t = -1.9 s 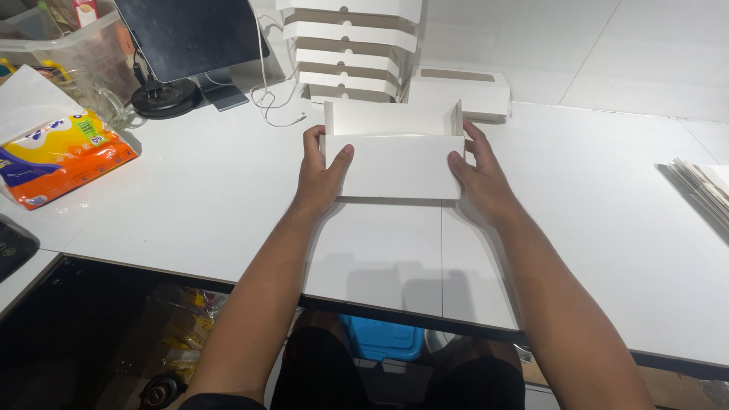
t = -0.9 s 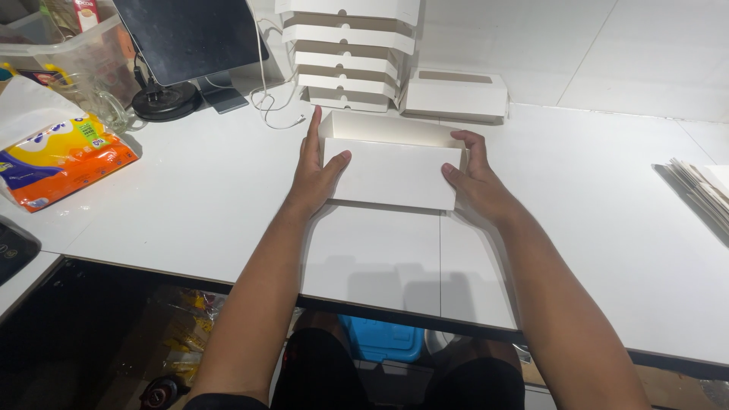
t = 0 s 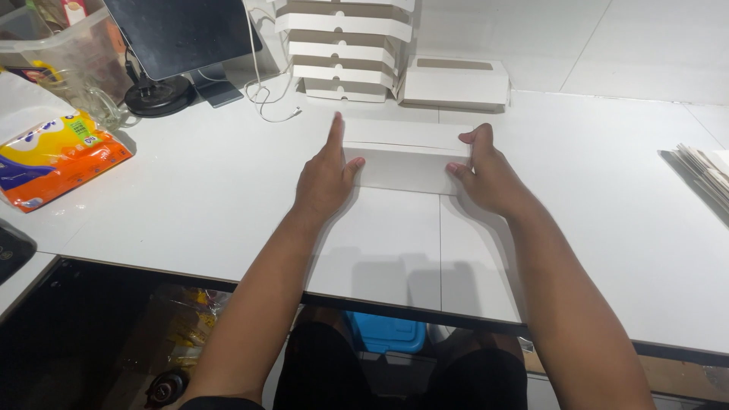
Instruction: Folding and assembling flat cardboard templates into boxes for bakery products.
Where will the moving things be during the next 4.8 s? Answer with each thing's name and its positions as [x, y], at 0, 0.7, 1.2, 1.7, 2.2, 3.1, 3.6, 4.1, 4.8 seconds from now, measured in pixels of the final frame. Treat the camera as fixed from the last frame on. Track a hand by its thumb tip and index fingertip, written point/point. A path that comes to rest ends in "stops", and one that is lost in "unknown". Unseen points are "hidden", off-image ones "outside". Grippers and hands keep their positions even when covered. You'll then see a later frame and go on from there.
white cardboard window box: [407, 156] [409, 158] [409, 156] [419, 117] [424, 117] [414, 139] [422, 143] [442, 170] [452, 149]
left hand: [359, 157]/[338, 122] [369, 176]/[348, 140] [363, 181]/[343, 139] [355, 150]/[338, 129] [377, 155]/[342, 130] [376, 163]/[348, 123] [401, 169]/[386, 124] [430, 197]/[435, 191] [418, 179]/[423, 176]
right hand: [455, 168]/[468, 150] [446, 175]/[458, 144] [455, 174]/[461, 148] [461, 151]/[477, 128] [454, 151]/[481, 124] [435, 172]/[465, 131] [452, 177]/[467, 138] [457, 183]/[462, 137] [505, 135]/[511, 125]

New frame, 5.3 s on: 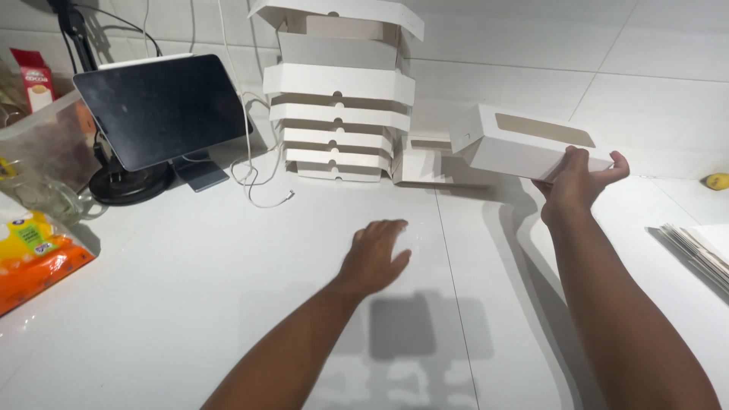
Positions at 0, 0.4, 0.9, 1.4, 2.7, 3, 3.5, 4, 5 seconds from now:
white cardboard window box: [530, 145] [476, 132] [461, 133] [456, 135] [451, 140] stops
white cardboard box template with window: [716, 238] [716, 238] [716, 238] [716, 238] [716, 238] [716, 238] outside outside outside
left hand: [406, 252]/[404, 226] [410, 259]/[406, 242] [408, 257]/[406, 242] [406, 260]/[405, 245] [405, 261]/[403, 248] [399, 265]/[400, 249] [389, 266]/[389, 252] stops
right hand: [578, 156]/[609, 153] [501, 133]/[538, 128] [483, 132]/[518, 127] [482, 137]/[512, 134] [521, 131]/[535, 142] [601, 171]/[617, 169] outside outside outside

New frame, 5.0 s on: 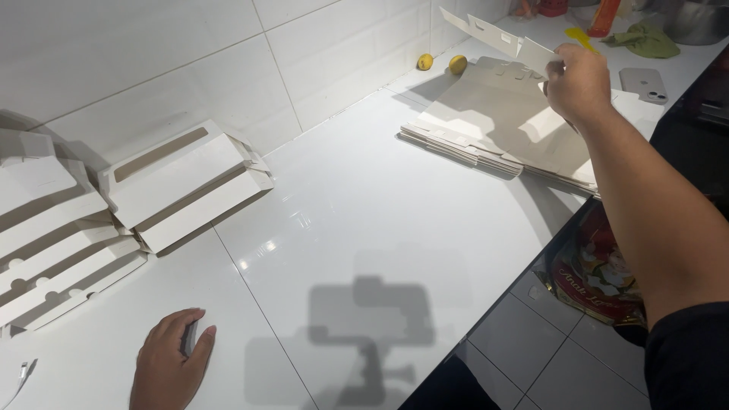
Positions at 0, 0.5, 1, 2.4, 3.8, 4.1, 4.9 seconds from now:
white cardboard box template with window: [518, 48] [321, 118] [210, 409] [282, 350] [233, 362] [227, 362] [212, 387]
left hand: [207, 331]/[204, 315] [173, 317]/[181, 307] [76, 358]/[150, 329] [129, 356]/outside outside outside outside
right hand: [562, 71]/[560, 81] [433, 164]/[427, 166] [374, 297]/[349, 304] [360, 269]/[406, 269] [362, 349]/[305, 305] [345, 323]/[336, 259] [337, 371]/[281, 332]

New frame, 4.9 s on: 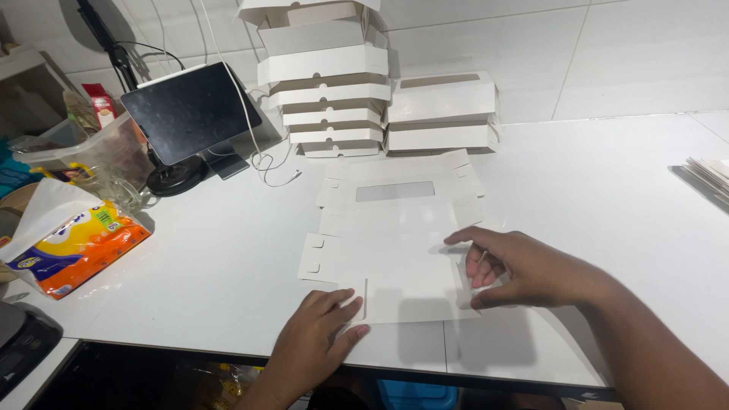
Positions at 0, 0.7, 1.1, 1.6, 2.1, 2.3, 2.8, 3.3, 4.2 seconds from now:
white cardboard box template with window: [399, 237] [396, 237] [393, 239] [385, 241] [384, 244] [384, 247] [384, 250] [380, 244] [376, 222]
left hand: [364, 329]/[360, 303] [338, 306]/[357, 304] [340, 312]/[353, 308] [344, 314]/[351, 304] [343, 300]/[345, 302] [343, 296]/[339, 308] [351, 324]/[340, 308] [347, 322]/[338, 289] [440, 255]/[444, 249]
right hand: [473, 306]/[446, 250] [462, 310]/[464, 285] [458, 280]/[464, 268] [462, 339]/[463, 278] [453, 293]/[466, 282] [451, 295]/[468, 287] [467, 335]/[470, 287] [476, 310]/[467, 270] [451, 256]/[452, 249]

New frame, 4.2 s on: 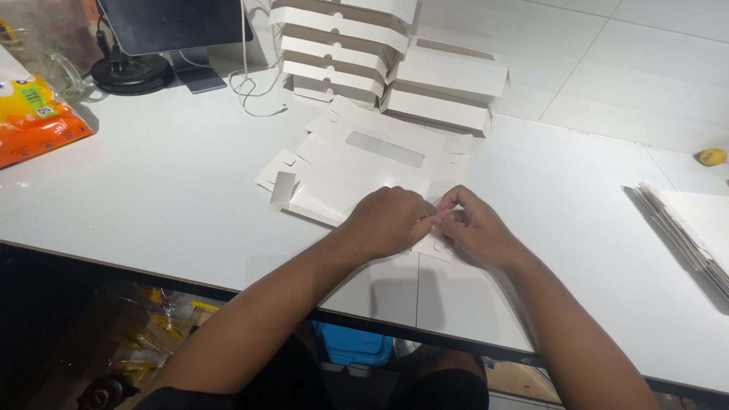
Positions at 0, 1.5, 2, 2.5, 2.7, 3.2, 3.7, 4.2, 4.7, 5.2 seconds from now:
white cardboard box template with window: [370, 177] [393, 170] [393, 169] [392, 168] [390, 168] [393, 169] [396, 170] [390, 174] [378, 175] [377, 172]
left hand: [431, 220]/[432, 216] [440, 221]/[445, 203] [444, 224]/[446, 206] [446, 221]/[451, 201] [447, 221]/[449, 200] [447, 223]/[448, 205] [445, 213]/[445, 208] [432, 220]/[427, 216] [440, 220]/[433, 211] [419, 191]/[432, 182]
right hand: [436, 224]/[436, 218] [448, 213]/[457, 222] [444, 212]/[447, 223] [439, 207]/[437, 221] [444, 213]/[441, 224] [443, 212]/[441, 223] [444, 208]/[444, 219] [439, 212]/[437, 227] [442, 209]/[436, 219] [447, 213]/[447, 216]

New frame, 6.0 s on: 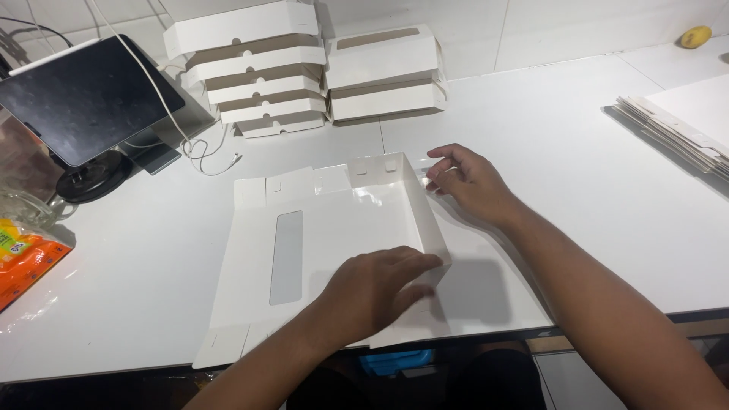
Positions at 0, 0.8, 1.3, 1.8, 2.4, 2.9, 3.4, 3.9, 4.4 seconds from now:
white cardboard box template with window: [333, 248] [307, 211] [300, 211] [298, 212] [298, 212] [299, 213] [354, 214] [365, 221] [358, 222]
left hand: [432, 291]/[435, 264] [379, 201]/[382, 199] [390, 202]/[392, 202] [391, 212]/[399, 207] [390, 206]/[394, 203] [382, 242]/[404, 232] [338, 272]/[353, 263] [298, 229]/[279, 265] [319, 245]/[299, 222]
right hand: [437, 172]/[428, 159] [413, 241]/[411, 236] [398, 217]/[402, 213] [405, 215]/[409, 214] [413, 201]/[412, 202] [419, 202]/[412, 184] [472, 146]/[476, 163] [443, 186]/[439, 195] [421, 198]/[417, 201]

